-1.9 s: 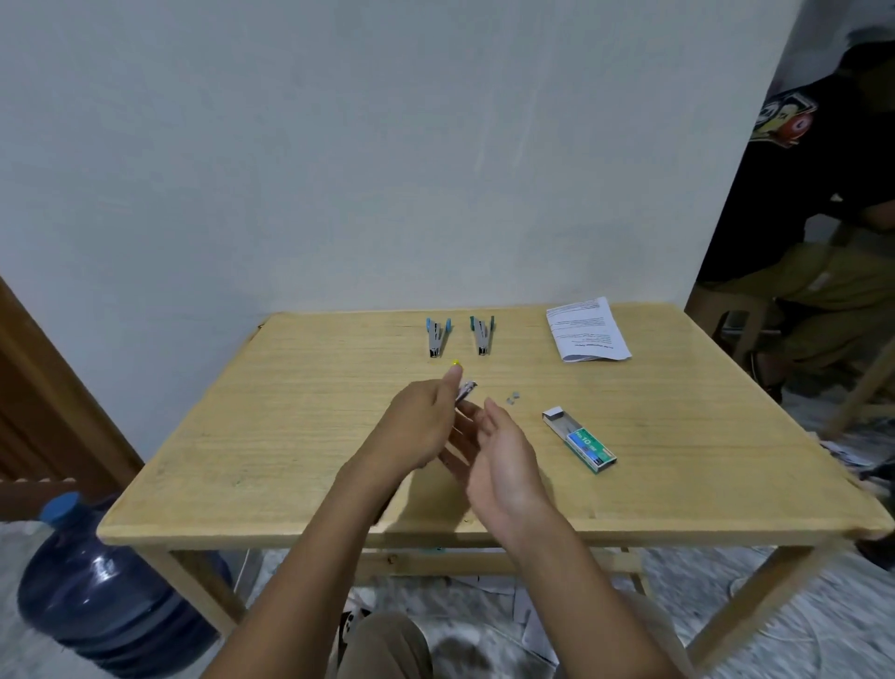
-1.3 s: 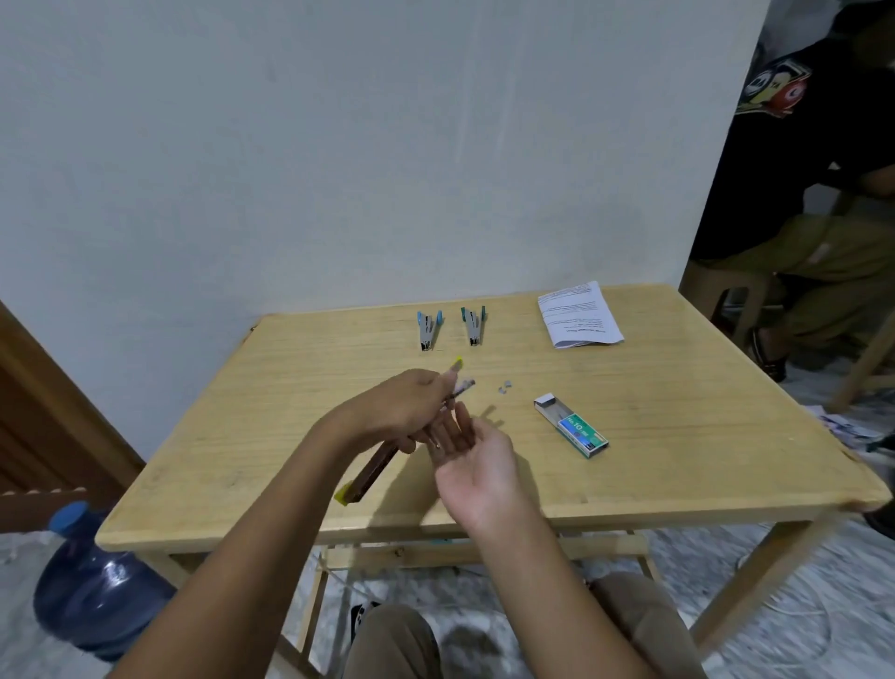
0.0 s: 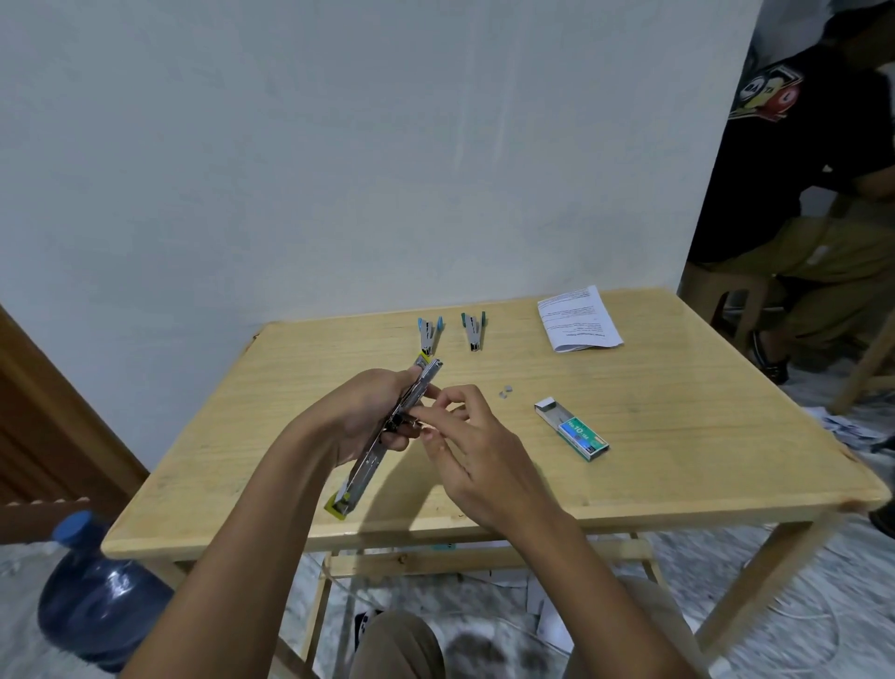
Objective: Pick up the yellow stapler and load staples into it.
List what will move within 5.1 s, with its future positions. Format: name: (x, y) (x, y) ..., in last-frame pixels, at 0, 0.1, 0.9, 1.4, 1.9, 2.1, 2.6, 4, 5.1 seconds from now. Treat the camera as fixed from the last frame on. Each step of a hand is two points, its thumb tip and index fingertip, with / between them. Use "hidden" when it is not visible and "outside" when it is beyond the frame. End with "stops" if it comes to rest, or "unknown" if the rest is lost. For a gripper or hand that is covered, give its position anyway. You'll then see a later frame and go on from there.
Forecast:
yellow stapler: (386, 437) (385, 436) (392, 440) (447, 383) (421, 455) (433, 466) stops
green and blue staple box: (572, 428) (572, 428) (572, 428) (572, 428) (572, 428) (572, 428) (556, 419) (543, 426) (557, 423)
left hand: (423, 366)/(439, 402) (420, 366)/(438, 401) (420, 363)/(436, 396) (439, 369)/(437, 396) (425, 389)/(448, 408) (438, 401)/(458, 414) stops
right hand: (428, 429)/(407, 408) (423, 429)/(402, 410) (462, 386)/(439, 380) (456, 413)/(438, 396) (505, 384)/(494, 386) (505, 384)/(495, 379) (554, 427)/(563, 419) (552, 428)/(553, 433) (446, 421)/(445, 417)

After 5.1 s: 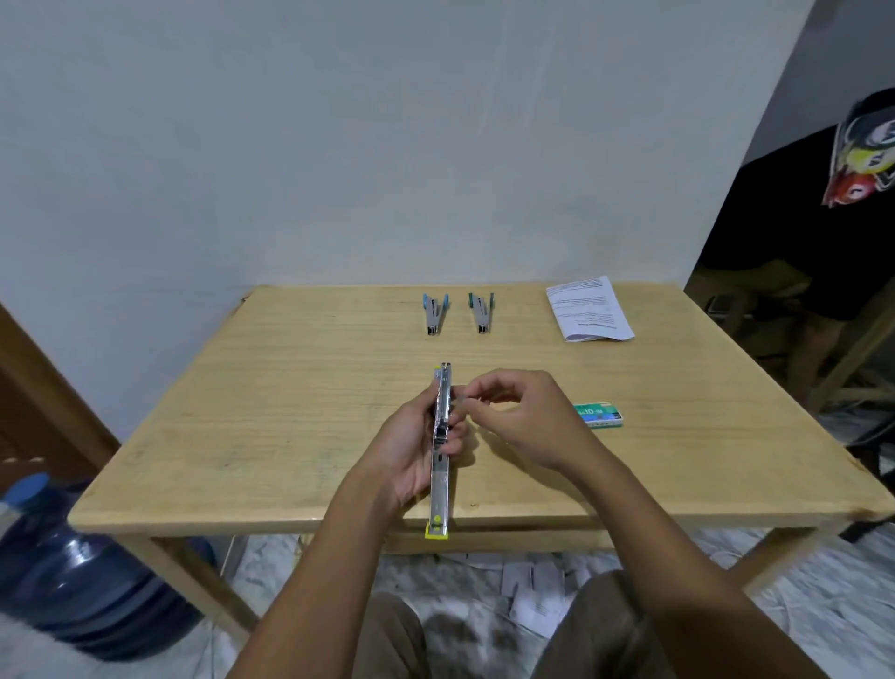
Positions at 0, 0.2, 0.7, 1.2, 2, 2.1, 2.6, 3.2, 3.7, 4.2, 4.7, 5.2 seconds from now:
left hand: (447, 378)/(469, 398) (449, 378)/(467, 400) (447, 377)/(474, 390) (447, 380)/(473, 393) (448, 381)/(470, 398) (446, 380)/(463, 399) (447, 381)/(467, 399) (446, 381)/(470, 399) (445, 380)/(464, 401) (442, 381)/(465, 400) (442, 380)/(467, 397) (425, 375)/(445, 386)
right hand: (462, 405)/(463, 401) (446, 406)/(445, 401) (446, 402)/(440, 400) (445, 402)/(440, 395) (468, 415)/(446, 412) (472, 405)/(449, 399) (467, 408)/(451, 400) (454, 392)/(446, 382) (456, 379)/(446, 368) (455, 403)/(448, 397) (446, 380)/(445, 385) (433, 500)/(442, 448)

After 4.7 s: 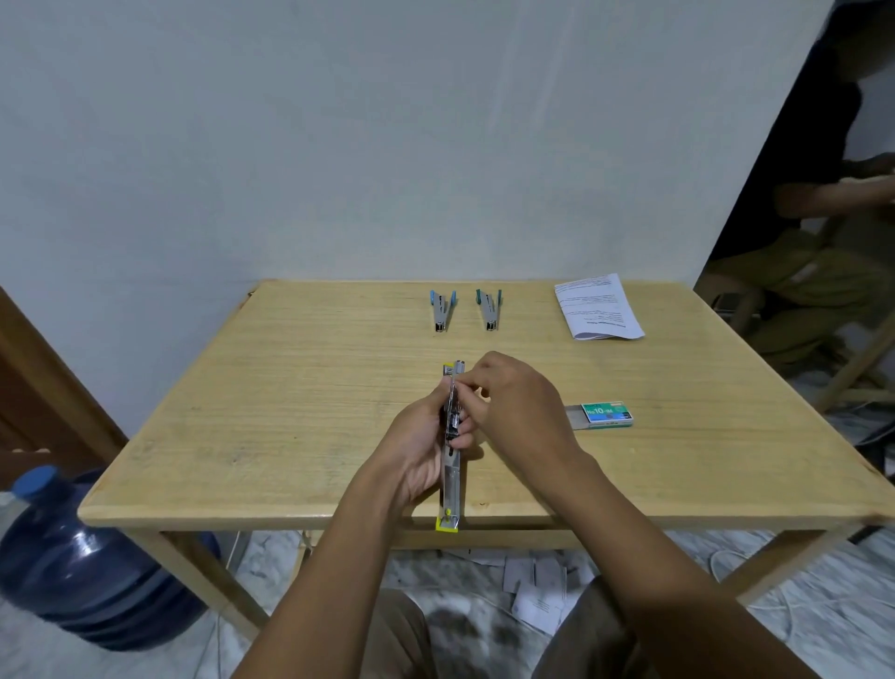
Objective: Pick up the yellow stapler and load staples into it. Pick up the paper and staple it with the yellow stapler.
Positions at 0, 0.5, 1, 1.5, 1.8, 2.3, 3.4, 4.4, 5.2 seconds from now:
yellow stapler: (452, 445) (447, 434) (472, 408) (494, 417) (496, 418) (687, 364) (717, 330) (563, 406) (566, 394)
folded printed paper: (597, 308) (597, 308) (597, 308) (597, 308) (597, 308) (597, 308) (629, 312) (483, 335) (476, 360)
left hand: (452, 377)/(477, 395) (434, 373)/(454, 384) (465, 377)/(497, 402) (492, 387)/(524, 413) (495, 389)/(532, 416) (542, 318)/(546, 337) (621, 311)/(617, 316) (469, 303)/(491, 303) (463, 315)/(474, 314)
right hand: (457, 378)/(455, 382) (444, 499)/(453, 446) (496, 390)/(489, 363) (506, 354)/(467, 383) (505, 352)/(480, 390) (674, 305)/(658, 337) (688, 282)/(664, 313) (505, 373)/(505, 381) (514, 377)/(511, 384)

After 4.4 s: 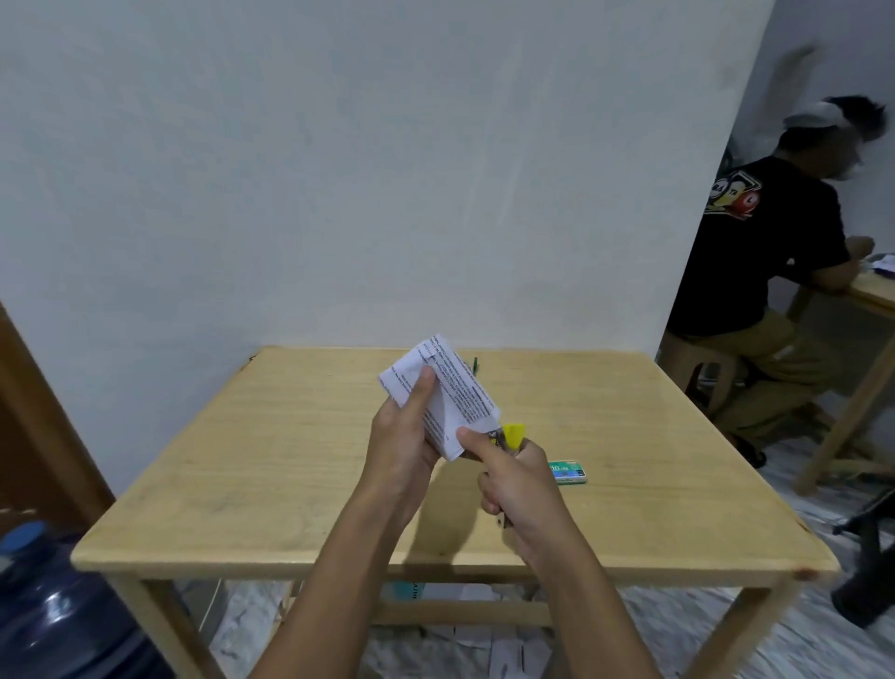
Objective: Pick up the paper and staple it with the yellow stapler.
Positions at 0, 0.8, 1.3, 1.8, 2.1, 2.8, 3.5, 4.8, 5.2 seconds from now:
yellow stapler: (509, 459) (506, 447) (511, 452) (495, 486) (479, 488) (493, 484) (500, 483) (617, 402) (596, 404)
folded printed paper: (442, 396) (433, 417) (440, 417) (421, 406) (421, 410) (438, 416) (435, 418) (550, 377) (549, 376)
left hand: (427, 368)/(449, 369) (423, 379)/(435, 378) (451, 409)/(455, 403) (442, 415)/(449, 415) (444, 419)/(450, 418) (452, 421)/(471, 418) (442, 421)/(461, 418) (543, 380)/(526, 374) (533, 378)/(516, 373)
right hand: (459, 429)/(461, 437) (460, 430)/(462, 438) (464, 428)/(464, 446) (470, 456)/(473, 465) (454, 451)/(453, 460) (472, 444)/(453, 442) (485, 425)/(457, 454) (597, 392)/(605, 404) (581, 399)/(582, 411)

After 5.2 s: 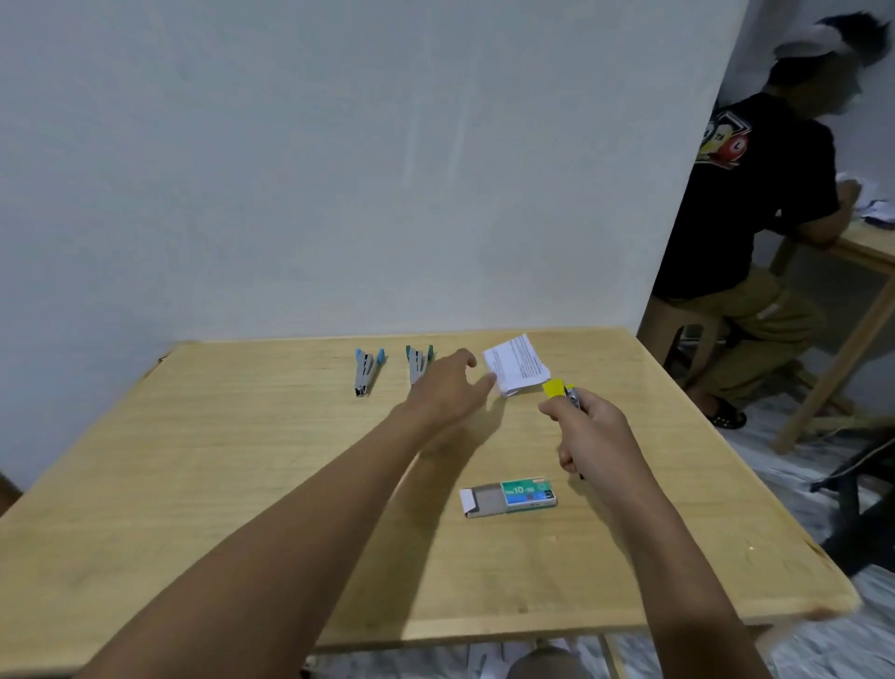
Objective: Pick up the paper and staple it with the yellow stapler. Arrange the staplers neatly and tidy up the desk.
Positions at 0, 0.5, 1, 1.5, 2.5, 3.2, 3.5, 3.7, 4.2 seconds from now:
yellow stapler: (566, 406) (411, 434) (313, 389) (319, 382) (320, 367) stops
left hand: (492, 374)/(474, 366) (302, 448)/(267, 437) (299, 459)/(269, 452) (298, 459)/(269, 449) (303, 457)/(295, 443) (485, 512)/(493, 497) (447, 449)/(450, 432) (460, 442)/(446, 431) (443, 468)/(445, 479)
right hand: (546, 406)/(549, 418) (388, 447)/(391, 455) (306, 388)/(317, 393) (310, 408)/(323, 400) (521, 467)/(529, 447) (512, 495)/(519, 468) (510, 497)/(517, 470) (505, 496)/(518, 469) (486, 499)/(522, 472)

